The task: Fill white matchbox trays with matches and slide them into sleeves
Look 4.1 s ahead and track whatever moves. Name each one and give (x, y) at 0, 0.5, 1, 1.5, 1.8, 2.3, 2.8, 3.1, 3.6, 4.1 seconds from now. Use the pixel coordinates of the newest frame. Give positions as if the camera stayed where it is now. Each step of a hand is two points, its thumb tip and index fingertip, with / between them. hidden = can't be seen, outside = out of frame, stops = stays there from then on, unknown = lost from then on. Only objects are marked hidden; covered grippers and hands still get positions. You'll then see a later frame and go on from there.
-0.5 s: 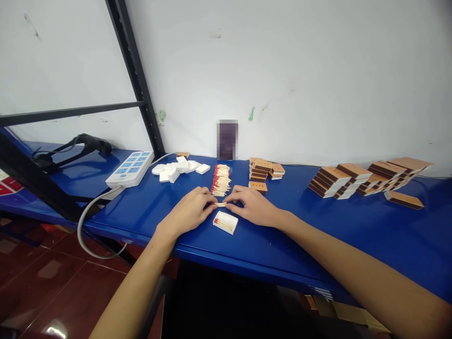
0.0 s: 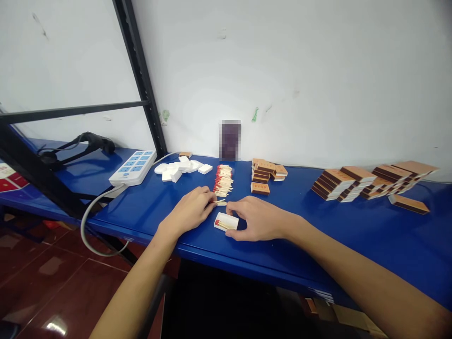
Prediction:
small bunch of red-tipped matches: (221, 203) (220, 202) (220, 202) (220, 202) (220, 201) (225, 216) (225, 215) (225, 215) (226, 213) (222, 216)
left hand: (216, 202)/(216, 206) (216, 202)/(215, 206) (219, 203)/(216, 206) (221, 203)/(214, 207) (220, 204)/(215, 208) (224, 217)/(223, 220) (224, 216)/(222, 219) (223, 216)/(223, 217) (221, 213)/(222, 216) (217, 213)/(221, 217)
right hand: (227, 235)/(232, 220) (227, 202)/(223, 198) (222, 204)/(224, 208) (220, 203)/(227, 208) (223, 204)/(228, 208) (227, 219)/(231, 224) (224, 222)/(231, 224) (225, 220)/(228, 219) (230, 216)/(228, 214) (227, 219)/(229, 221)

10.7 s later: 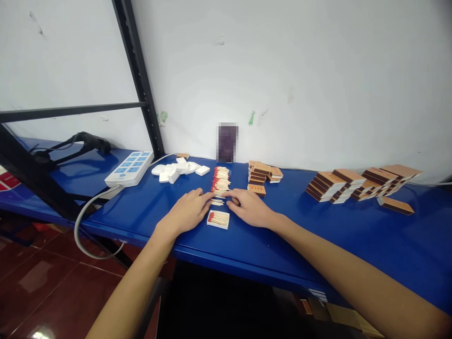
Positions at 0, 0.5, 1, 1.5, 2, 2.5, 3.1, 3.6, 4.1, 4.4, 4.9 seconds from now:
left hand: (212, 201)/(216, 195) (212, 202)/(215, 194) (212, 201)/(214, 194) (212, 202)/(214, 195) (212, 201)/(213, 199) (212, 202)/(213, 200) (215, 202)/(217, 200) (216, 204)/(218, 203) (215, 203)/(215, 208) (216, 204)/(213, 207) (213, 203)/(211, 208)
right hand: (228, 201)/(221, 196) (229, 199)/(221, 197) (228, 200)/(220, 196) (228, 201)/(221, 197) (228, 201)/(221, 198) (228, 200)/(222, 199) (221, 204)/(219, 202) (220, 205)/(220, 208) (221, 204)/(222, 207) stops

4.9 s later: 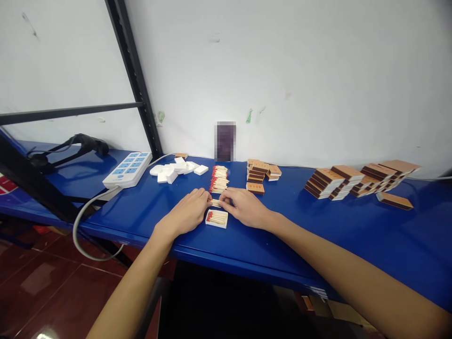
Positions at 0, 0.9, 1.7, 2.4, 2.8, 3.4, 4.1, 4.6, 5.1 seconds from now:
small bunch of red-tipped matches: (215, 202) (216, 200) (217, 213) (218, 212) (220, 213) hidden hidden hidden hidden
left hand: (211, 203)/(209, 208) (211, 202)/(210, 207) (217, 224)/(216, 214) (220, 221)/(212, 213) (221, 221)/(217, 213) (208, 199)/(213, 194) stops
right hand: (220, 202)/(222, 205) (221, 201)/(223, 206) (227, 216)/(226, 221) (223, 213)/(224, 217) (228, 198)/(224, 199) (227, 196)/(220, 189) (227, 196)/(220, 192) (227, 197)/(222, 196) (226, 198)/(220, 198)

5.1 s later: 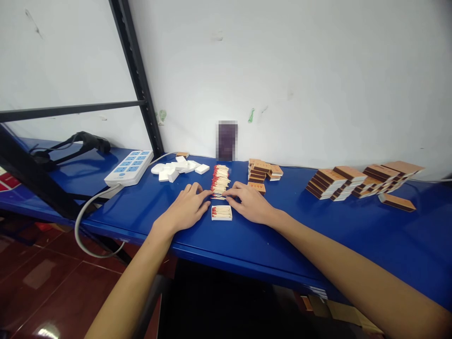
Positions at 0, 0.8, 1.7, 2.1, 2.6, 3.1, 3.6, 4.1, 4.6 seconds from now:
left hand: (210, 201)/(214, 193) (211, 201)/(210, 201) (211, 201)/(213, 191) (210, 201)/(213, 191) (209, 200)/(212, 191) (209, 200)/(213, 194) (210, 201)/(213, 196) (211, 202)/(213, 198) (213, 202)/(213, 203)

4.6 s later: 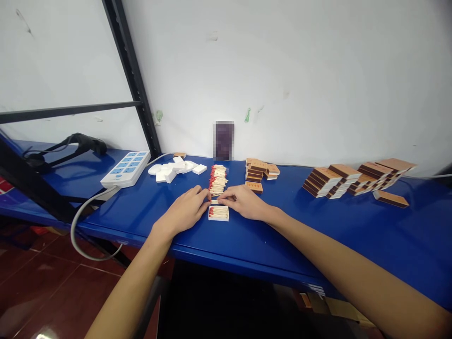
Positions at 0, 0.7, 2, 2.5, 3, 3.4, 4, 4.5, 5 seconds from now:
small bunch of red-tipped matches: (215, 202) (214, 202) (219, 210) (218, 210) (220, 207) (220, 207) (220, 206) hidden hidden
brown matchbox sleeve: (254, 187) (254, 187) (254, 187) (254, 187) (254, 187) (254, 187) (254, 187) (247, 192) (234, 204)
left hand: (211, 202)/(211, 203) (209, 201)/(213, 203) (216, 208)/(213, 214) (217, 218)/(220, 210) (220, 217)/(222, 205) (221, 217)/(220, 207) (221, 217)/(220, 207) (220, 215)/(220, 204) (218, 213)/(218, 200)
right hand: (219, 201)/(217, 204) (218, 201)/(216, 204) (224, 212)/(224, 215) (222, 211)/(221, 217) (224, 206)/(224, 211) (224, 206)/(224, 209) (229, 199)/(229, 202) (249, 198)/(243, 192) (238, 213)/(237, 203)

